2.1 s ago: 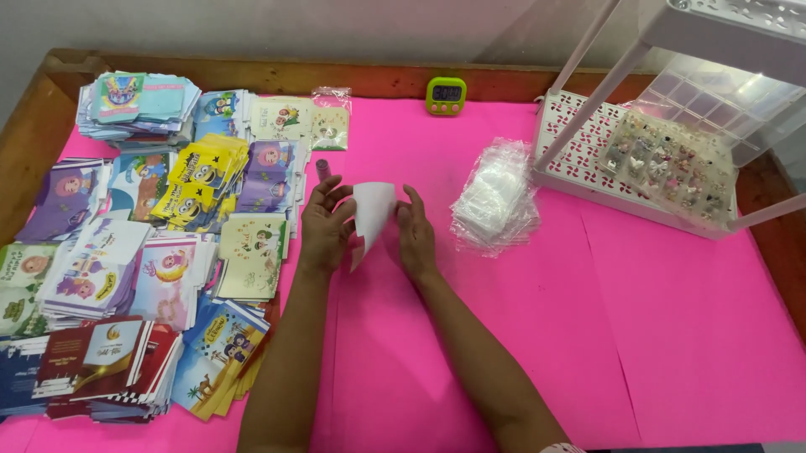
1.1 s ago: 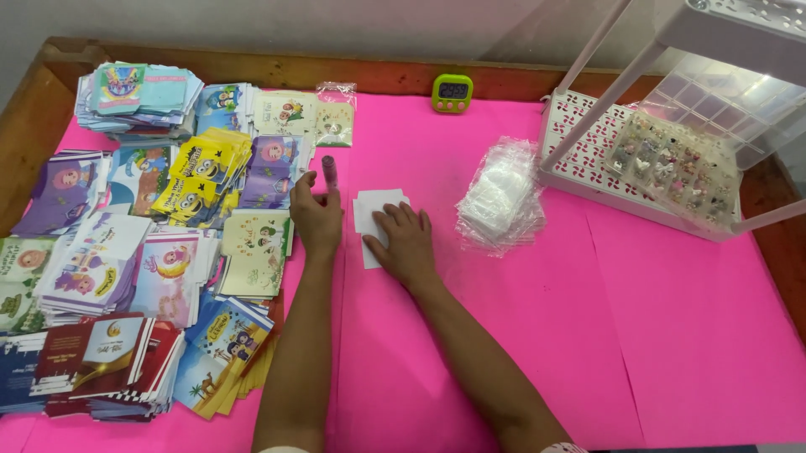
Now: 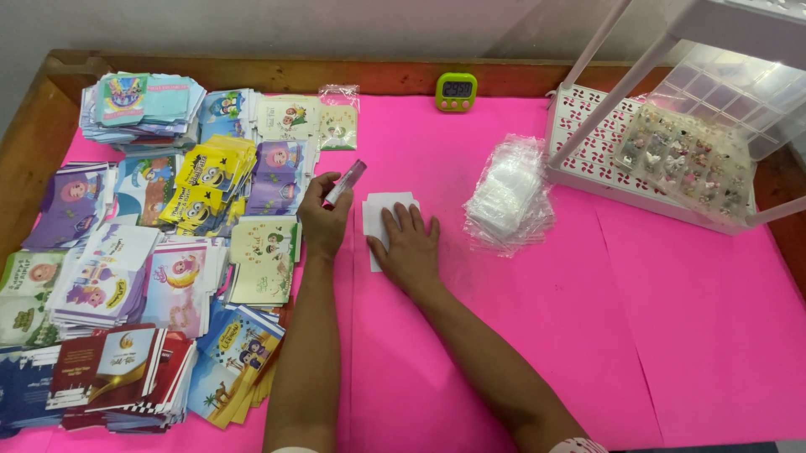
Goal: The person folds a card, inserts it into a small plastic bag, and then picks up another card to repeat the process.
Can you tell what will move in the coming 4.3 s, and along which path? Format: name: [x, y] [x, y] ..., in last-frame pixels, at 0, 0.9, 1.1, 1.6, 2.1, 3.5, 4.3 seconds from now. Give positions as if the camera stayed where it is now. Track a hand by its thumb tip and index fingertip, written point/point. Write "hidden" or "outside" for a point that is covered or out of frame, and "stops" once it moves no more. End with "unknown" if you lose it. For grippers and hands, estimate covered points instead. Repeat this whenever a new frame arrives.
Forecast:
purple glue stick: [345, 182] [359, 191] [362, 189] [361, 198] [360, 211] [363, 187] [375, 185]
left hand: [348, 192]/[340, 176] [364, 192]/[357, 168] [367, 193]/[362, 169] [366, 201]/[366, 182] [365, 218]/[366, 200] [370, 194]/[361, 172] [379, 194]/[376, 170]

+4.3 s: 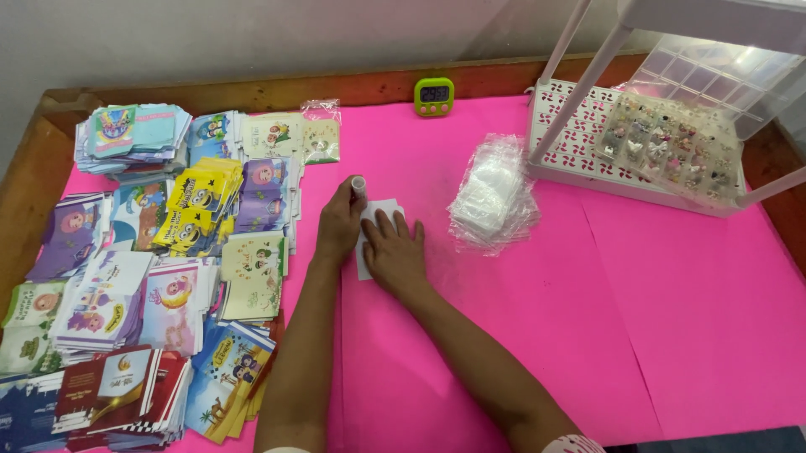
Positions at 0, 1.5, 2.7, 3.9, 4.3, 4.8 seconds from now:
purple glue stick: [359, 191] [379, 200] [314, 180] stops
left hand: [363, 200]/[358, 177] [373, 208]/[378, 177] [333, 230]/[339, 224] [353, 217]/[353, 212] [347, 209]/[345, 218] [347, 219]/[347, 224]
right hand: [367, 243]/[365, 222] [369, 243]/[366, 222] [350, 247]/[368, 220] [378, 236]/[377, 215] [376, 238]/[367, 220] [373, 241]/[366, 221]

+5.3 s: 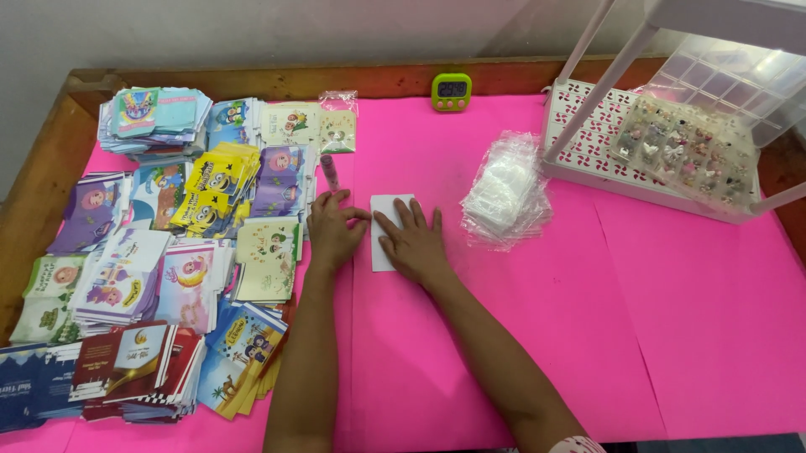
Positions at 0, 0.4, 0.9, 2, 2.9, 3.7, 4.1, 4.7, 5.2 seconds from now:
left hand: [363, 223]/[369, 219] [370, 218]/[371, 216] [374, 224]/[369, 214] [377, 228]/[376, 208] [377, 227]/[377, 209] [374, 230]/[365, 197] [375, 233]/[370, 202] [379, 221]/[368, 202] [376, 210]/[368, 198]
right hand: [381, 236]/[377, 214] [381, 237]/[381, 212] [381, 237]/[381, 213] [416, 208]/[407, 189] [416, 208]/[404, 189] [413, 213]/[415, 198] stops

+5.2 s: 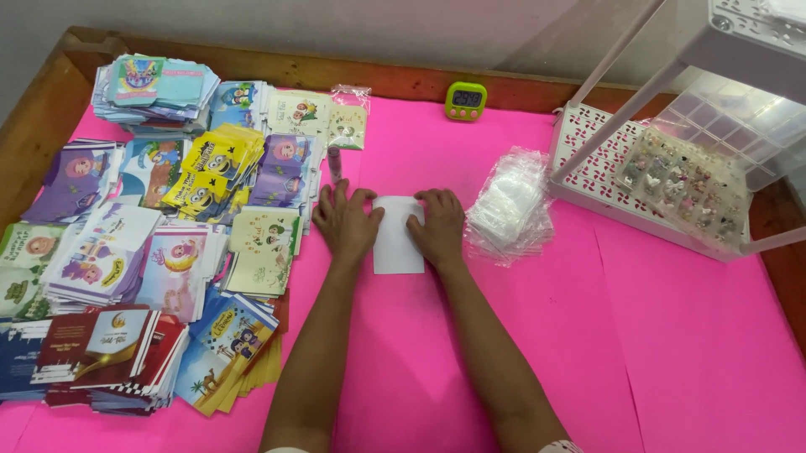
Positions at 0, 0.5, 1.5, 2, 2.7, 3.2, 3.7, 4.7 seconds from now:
left hand: [380, 211]/[372, 198] [380, 206]/[373, 197] [379, 202]/[376, 194] [379, 214]/[384, 197] [374, 223]/[384, 208] [375, 228]/[381, 209] [378, 235]/[383, 211] [378, 236]/[379, 210]
right hand: [415, 217]/[416, 198] [414, 219]/[418, 184] [413, 219]/[411, 205] [402, 219]/[386, 209] [408, 222]/[386, 212] [412, 227]/[398, 212] [394, 240]/[391, 215] [397, 253]/[393, 227]

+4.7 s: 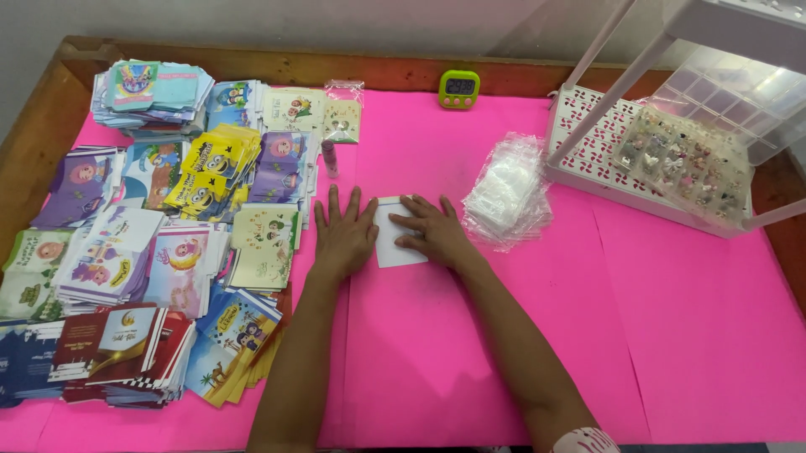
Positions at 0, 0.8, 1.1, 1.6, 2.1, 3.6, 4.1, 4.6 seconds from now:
cream printed card with white back: [399, 232] [397, 230] [397, 229] [395, 216] [394, 207] [402, 213] stops
left hand: [374, 225]/[375, 201] [362, 244]/[379, 213] [371, 249]/[381, 232] [377, 231]/[374, 231] [371, 210]/[369, 197] [412, 226]/[397, 203] [379, 227]/[388, 195] [368, 231]/[381, 194]
right hand: [394, 242]/[389, 217] [393, 260]/[389, 221] [392, 258]/[389, 221] [416, 218]/[404, 229] [411, 221]/[422, 174] [408, 225]/[403, 202] [407, 225]/[402, 204] [408, 225]/[405, 195]

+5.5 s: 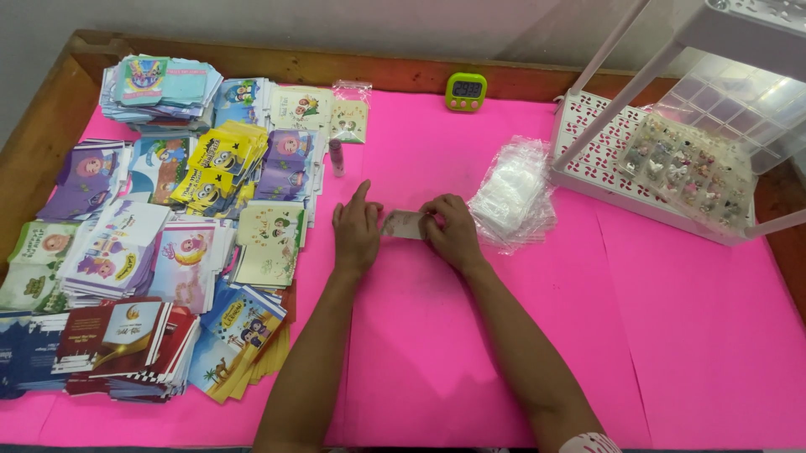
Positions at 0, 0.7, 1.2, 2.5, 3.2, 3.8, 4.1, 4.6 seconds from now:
cream printed card with white back: [404, 225] [402, 222] [396, 221] [397, 223] [392, 221] [388, 216] [372, 201] [372, 200]
small clear plastic bag: hidden hidden hidden [505, 191] [401, 225] [402, 246] [390, 220] [420, 239]
left hand: [371, 206]/[369, 184] [390, 220]/[382, 192] [381, 220]/[384, 202] [385, 221]/[391, 213] [389, 207]/[386, 224] [379, 205]/[377, 212] [359, 195]/[362, 198] [356, 191]/[365, 196]
right hand: [428, 216]/[422, 212] [428, 209]/[424, 203] [432, 215]/[470, 200] [482, 202]/[483, 182] [407, 228]/[404, 234] [426, 209]/[422, 203] [411, 233]/[415, 199] [424, 217]/[415, 213]

